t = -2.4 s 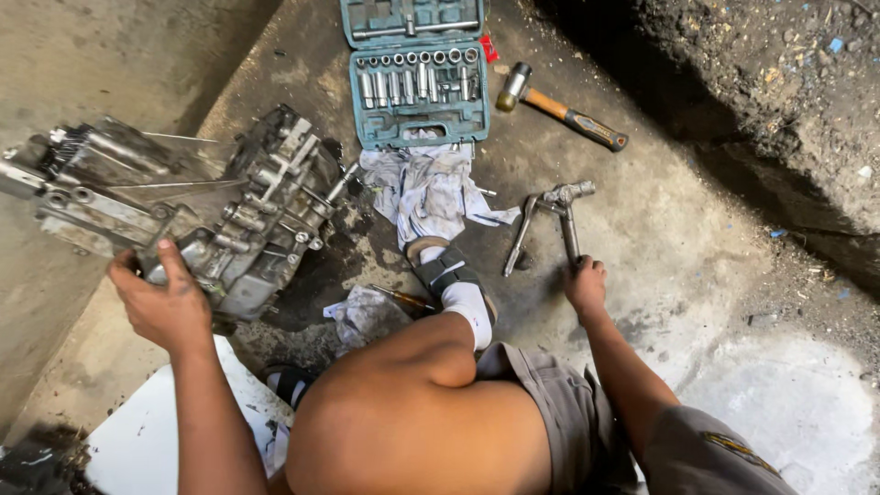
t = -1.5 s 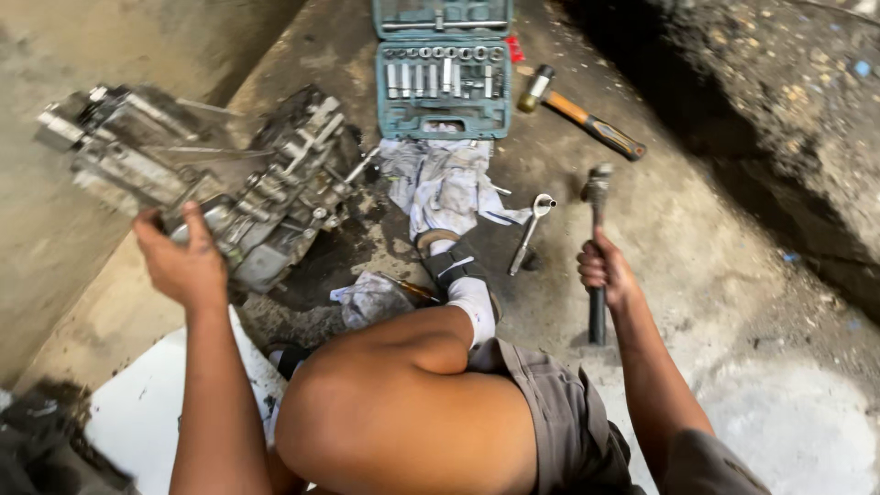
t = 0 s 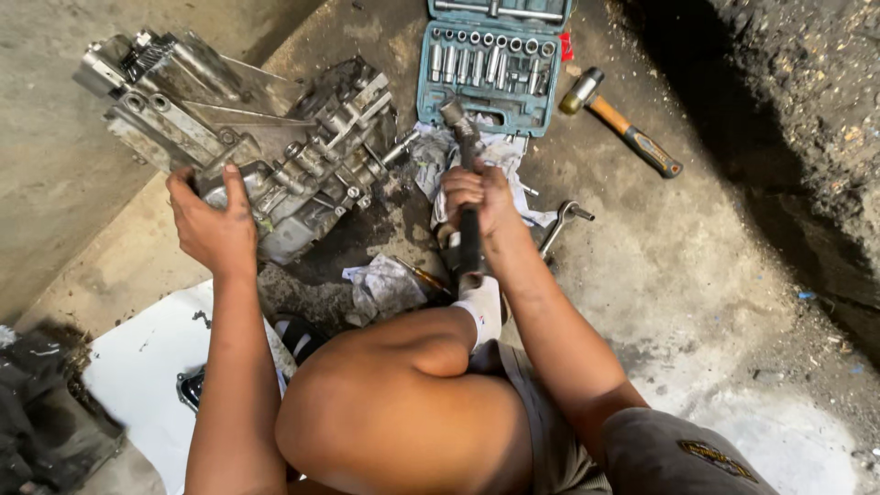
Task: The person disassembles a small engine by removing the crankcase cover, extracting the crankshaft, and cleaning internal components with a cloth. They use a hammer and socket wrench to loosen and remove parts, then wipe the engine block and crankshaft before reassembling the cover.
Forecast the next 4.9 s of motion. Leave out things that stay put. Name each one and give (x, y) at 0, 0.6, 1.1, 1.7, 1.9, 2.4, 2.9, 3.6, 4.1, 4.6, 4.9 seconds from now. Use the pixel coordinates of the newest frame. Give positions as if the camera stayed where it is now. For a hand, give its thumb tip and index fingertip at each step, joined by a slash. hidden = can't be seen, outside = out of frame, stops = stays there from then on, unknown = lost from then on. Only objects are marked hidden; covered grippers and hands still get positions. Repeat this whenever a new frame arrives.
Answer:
steel hammer with black grip: (469, 186) (450, 182) (453, 172) (468, 164) (481, 158) (481, 148) (487, 152) (450, 137) (439, 107) (577, 47) (349, 192)
left hand: (230, 166)/(188, 170) (233, 167)/(200, 171) (233, 165)/(203, 167) (235, 162)/(204, 165) (235, 163)/(206, 167) (235, 159)/(208, 166) (234, 158)/(205, 163) (233, 155)/(203, 163) (237, 151)/(206, 159) (163, 254)/(195, 242) (197, 293)/(263, 251)
right hand: (463, 149)/(466, 170) (455, 143)/(458, 168) (453, 129)/(457, 160) (460, 126)/(463, 151) (471, 126)/(478, 147) (472, 113)/(475, 136) (473, 110)/(480, 135) (433, 96)/(448, 127) (426, 37)/(431, 95) (547, 66)/(589, 89) (348, 255)/(391, 225)

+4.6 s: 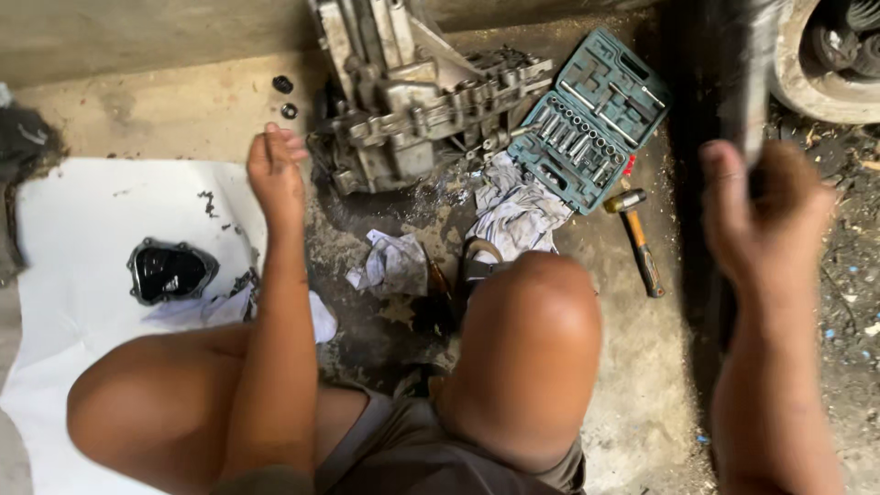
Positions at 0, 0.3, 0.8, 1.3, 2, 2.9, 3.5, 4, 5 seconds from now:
steel hammer with black grip: (743, 151) (599, 151) (447, 242) (457, 204) (465, 234) (472, 235) (462, 220) (481, 195) (429, 172)
left hand: (271, 121)/(292, 131) (303, 166)/(361, 171) (345, 196)/(377, 231) (294, 204)/(339, 211) (297, 207)/(339, 211) (290, 208)/(335, 211) (279, 214)/(325, 212) stops
right hand: (721, 151)/(727, 181) (583, 181)/(612, 180) (427, 241)/(419, 204) (437, 208)/(415, 168) (447, 237)/(427, 202) (454, 247)/(440, 221) (437, 233)/(426, 207) (443, 209)/(464, 194) (410, 174)/(415, 146)

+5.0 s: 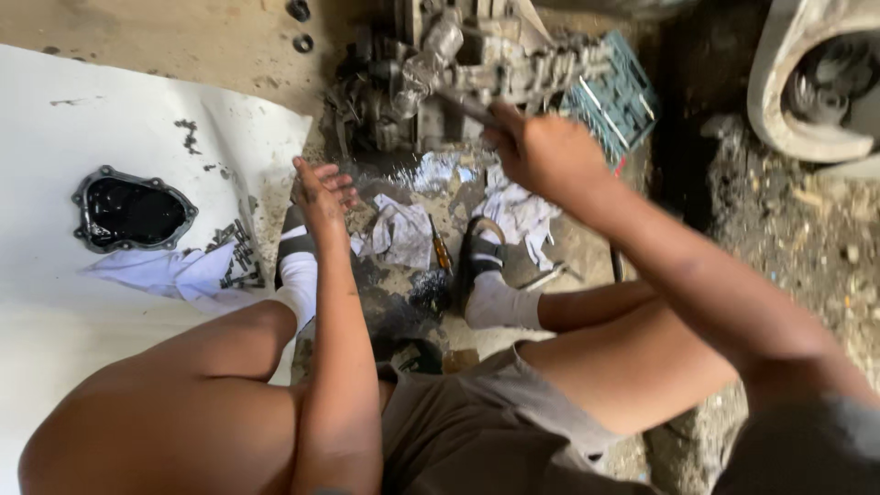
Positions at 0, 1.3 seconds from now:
steel hammer with black grip: (529, 138) (544, 344)
left hand: (289, 157)/(333, 165) (354, 173)/(347, 167)
right hand: (487, 137)/(491, 108) (592, 281)/(606, 278)

